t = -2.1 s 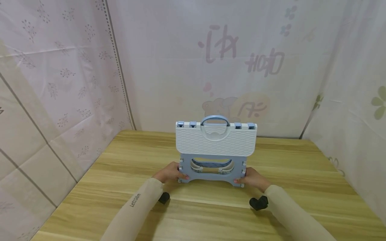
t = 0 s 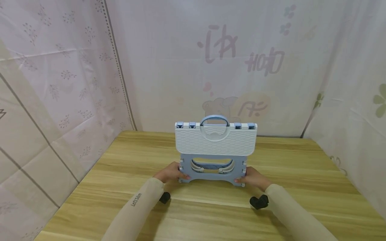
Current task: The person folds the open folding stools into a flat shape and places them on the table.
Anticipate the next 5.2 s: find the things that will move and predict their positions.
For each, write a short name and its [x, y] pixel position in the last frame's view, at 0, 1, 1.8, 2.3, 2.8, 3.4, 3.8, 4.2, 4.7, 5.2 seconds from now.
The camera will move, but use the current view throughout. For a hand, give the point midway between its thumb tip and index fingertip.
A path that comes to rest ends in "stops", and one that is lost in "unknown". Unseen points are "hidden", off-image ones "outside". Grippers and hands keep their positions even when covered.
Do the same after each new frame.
left hand: [196, 175] [189, 170] stops
right hand: [242, 176] [248, 170] stops

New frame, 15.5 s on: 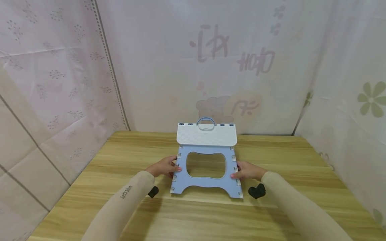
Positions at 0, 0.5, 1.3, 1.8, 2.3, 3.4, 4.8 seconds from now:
blue and white folding stool: [206, 155] [206, 157] [207, 157] [206, 158] [207, 160] [207, 165] [207, 168]
left hand: [188, 166] [188, 168] [189, 167] [189, 168] [189, 170] [189, 175] [188, 178]
right hand: [235, 173] [236, 175] [237, 174] [237, 175] [236, 176] [238, 181] [238, 184]

